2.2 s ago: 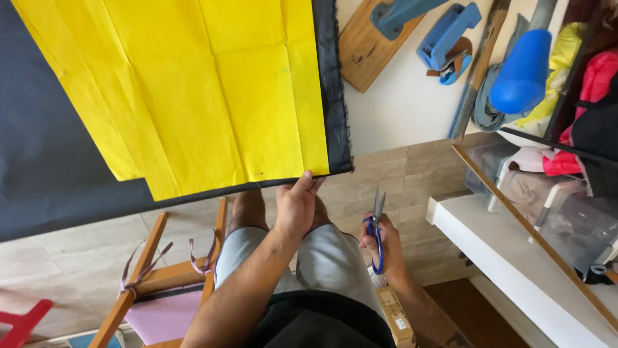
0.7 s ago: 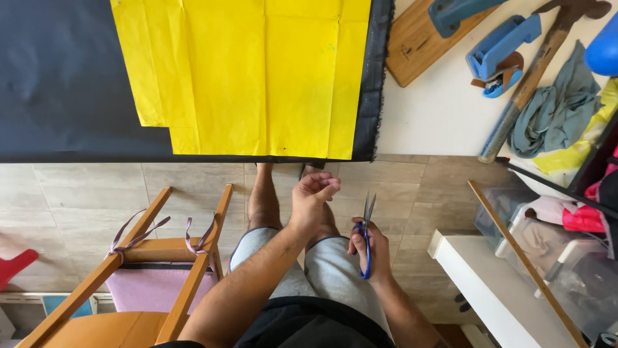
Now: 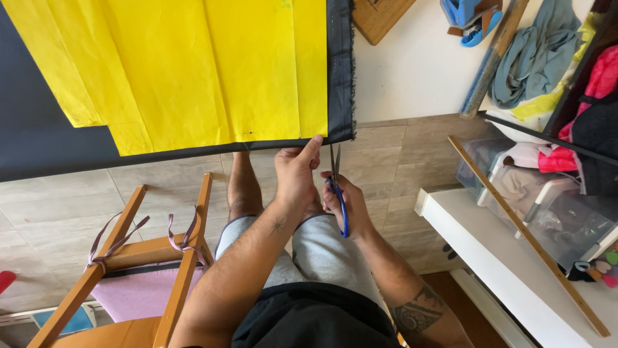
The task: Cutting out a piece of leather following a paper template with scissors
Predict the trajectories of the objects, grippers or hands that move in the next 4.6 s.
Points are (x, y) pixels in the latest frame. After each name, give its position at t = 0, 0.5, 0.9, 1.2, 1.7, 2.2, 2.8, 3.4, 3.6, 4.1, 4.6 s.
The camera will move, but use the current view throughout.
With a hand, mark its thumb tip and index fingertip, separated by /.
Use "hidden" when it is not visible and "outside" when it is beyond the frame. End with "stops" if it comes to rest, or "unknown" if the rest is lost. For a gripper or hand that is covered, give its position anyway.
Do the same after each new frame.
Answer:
blue-handled scissors: (337, 188) (334, 177) (332, 173) (331, 171) (330, 169) (330, 166) (331, 152) (330, 141) (331, 138) (332, 127) (334, 121)
large black leather sheet: (29, 130) (38, 132) (41, 135) (44, 137) (48, 137) (50, 137) (47, 136) (43, 134) (44, 134) (46, 134) (51, 135)
left hand: (322, 136)/(312, 151) (330, 131)/(321, 148) (329, 134)/(321, 148) (330, 131)/(322, 144) (326, 136)/(318, 150) (319, 133)/(310, 147) (325, 128)/(316, 129) (321, 134)/(310, 124) (321, 134)/(310, 123) (321, 137)/(311, 125) (328, 138)/(316, 123)
right hand: (322, 192)/(319, 187) (321, 175)/(317, 173) (316, 173)/(315, 172) (316, 173)/(315, 174) (315, 172)/(314, 181) (315, 169)/(312, 173) (317, 153)/(314, 161) (315, 142)/(316, 163) (315, 139)/(319, 163) (317, 127)/(319, 154) (320, 118)/(322, 155)

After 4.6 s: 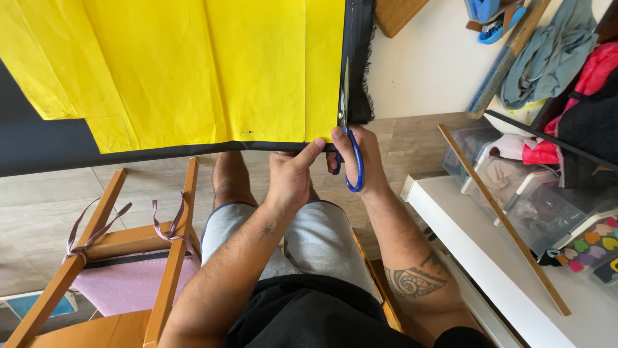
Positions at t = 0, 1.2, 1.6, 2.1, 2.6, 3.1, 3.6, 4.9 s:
blue-handled scissors: (346, 127) (346, 105) (347, 94) (347, 78) (347, 71) (352, 48) (350, 41) outside
yellow paper template: (183, 62) (178, 42) (175, 36) (171, 31) (173, 29) (174, 28) (175, 26) (172, 12)
large black leather sheet: (23, 137) (14, 136) (9, 132) (7, 130) (13, 131) (11, 131) (11, 130) (3, 125)
left hand: (335, 140)/(322, 123) (330, 139)/(316, 117) (329, 141)/(313, 117) (328, 138)/(312, 113) (328, 140)/(310, 114) (326, 144)/(309, 117) (325, 144)/(308, 114) (323, 151)/(306, 122)
right hand: (332, 123)/(331, 161) (332, 101)/(334, 134) (326, 91)/(335, 126) (331, 75)/(335, 111) (330, 68)/(336, 103) (333, 44)/(338, 80) (332, 40)/(340, 75) outside/(330, 17)

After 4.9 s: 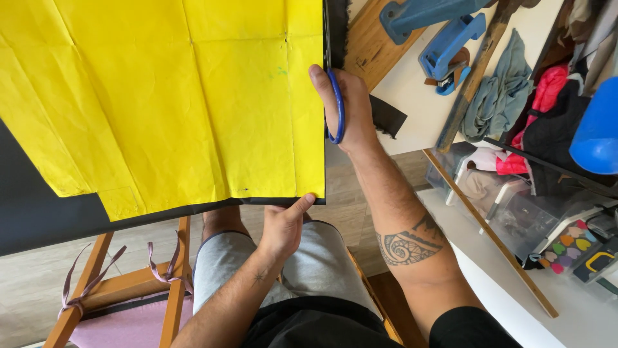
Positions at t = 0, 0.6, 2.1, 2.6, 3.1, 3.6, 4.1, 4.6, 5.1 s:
blue-handled scissors: (331, 77) (333, 63) (338, 14) outside outside outside outside outside outside
yellow paper template: (174, 89) (172, 88) (159, 38) (152, 22) stops
large black leather sheet: (27, 208) (28, 211) outside outside outside outside outside outside outside
left hand: (315, 196)/(298, 170) (312, 200)/(299, 174) (311, 208)/(300, 180) (311, 207)/(296, 177) (311, 207)/(302, 182) (310, 206)/(299, 180) (311, 208)/(298, 180) (312, 207)/(302, 182) (309, 203)/(296, 177)
right hand: (303, 63)/(313, 97) (313, 51)/(318, 86) (320, 4)/(333, 55) outside/(339, 30) outside/(343, 3) outside outside outside outside/(354, 56)

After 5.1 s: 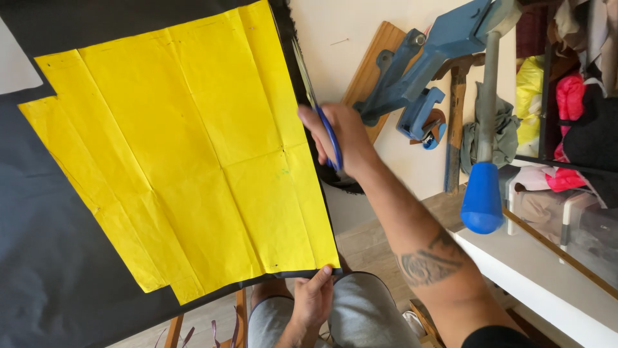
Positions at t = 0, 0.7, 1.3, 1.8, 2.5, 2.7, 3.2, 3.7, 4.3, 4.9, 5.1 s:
blue-handled scissors: (319, 112) (390, 250) (390, 269) (380, 246) (361, 245) (360, 247) (362, 247) (363, 244) (361, 243) (350, 245) (342, 246)
yellow paper template: (191, 158) (203, 182) (287, 235) stops
large black leather sheet: (50, 246) (78, 273) (90, 302) (177, 303) (274, 249) (276, 249) (278, 251) (278, 254) (278, 258) (274, 260) (272, 258)
left hand: (329, 266)/(317, 243) (327, 247)/(323, 239) (335, 253)/(333, 253) (332, 244)/(338, 251) (336, 242)/(343, 245) (337, 242)/(343, 245) (337, 243)/(343, 247) (337, 243)/(343, 248) (335, 247)/(342, 251) stops
right hand: (297, 107)/(320, 156) (380, 257)/(375, 257) (385, 282)/(383, 274) (383, 260)/(387, 250) (361, 259)/(373, 249) (360, 260)/(372, 248) (364, 262)/(374, 250) (363, 258)/(370, 248) (358, 254)/(372, 245) (347, 252)/(361, 247) (341, 254)/(354, 249)

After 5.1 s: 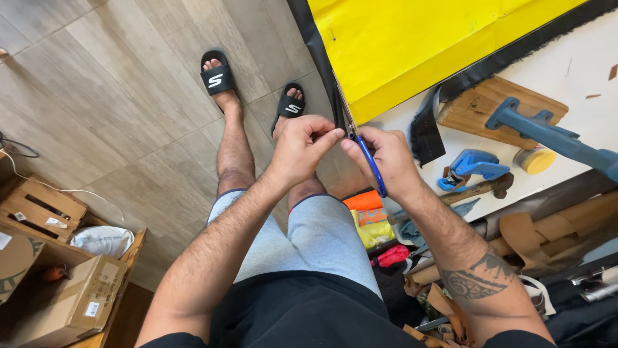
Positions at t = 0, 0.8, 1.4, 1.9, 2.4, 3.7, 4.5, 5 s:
blue-handled scissors: (357, 138) (332, 63) outside outside outside outside outside outside
large black leather sheet: (309, 31) outside outside outside outside hidden hidden hidden
thin black leather strip: (337, 108) (322, 80) (313, 59) (212, 84) hidden hidden hidden hidden
left hand: (340, 131)/(338, 136) (331, 131)/(329, 133) (321, 135)/(319, 138) (124, 117)/(124, 135) outside outside outside outside
right hand: (347, 140)/(355, 154) (322, 71)/(332, 91) outside outside outside outside outside outside

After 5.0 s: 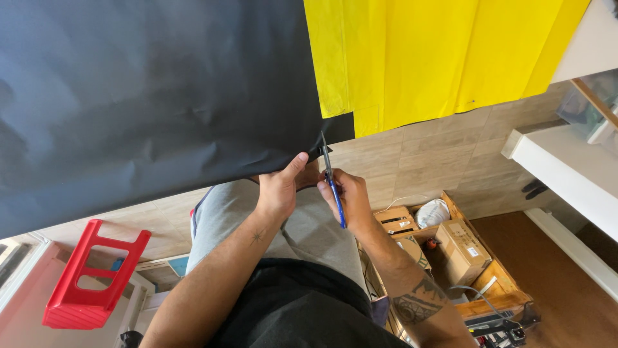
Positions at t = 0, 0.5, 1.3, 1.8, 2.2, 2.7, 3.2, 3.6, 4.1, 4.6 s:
blue-handled scissors: (331, 180) (329, 176) (324, 149) (323, 131) (315, 103) outside outside outside (294, 14) hidden
large black leather sheet: (156, 102) (157, 99) (155, 99) (160, 95) (168, 95) (175, 106) (170, 103) (173, 103) (199, 95) (199, 95)
left hand: (309, 149)/(299, 150) (309, 148)/(296, 142) (307, 152)/(285, 129) (310, 151)/(287, 130) (312, 158)/(293, 141) (313, 160)/(296, 147) (298, 162)/(278, 148) (308, 151)/(303, 161) (329, 175)/(335, 191) (583, 13)/outside
right hand: (320, 179)/(318, 180) (317, 177)/(317, 179) (312, 152)/(319, 163) (309, 135)/(321, 154) (300, 109)/(313, 133) (277, 3)/(291, 45) outside outside (254, 24)/(280, 67) unknown

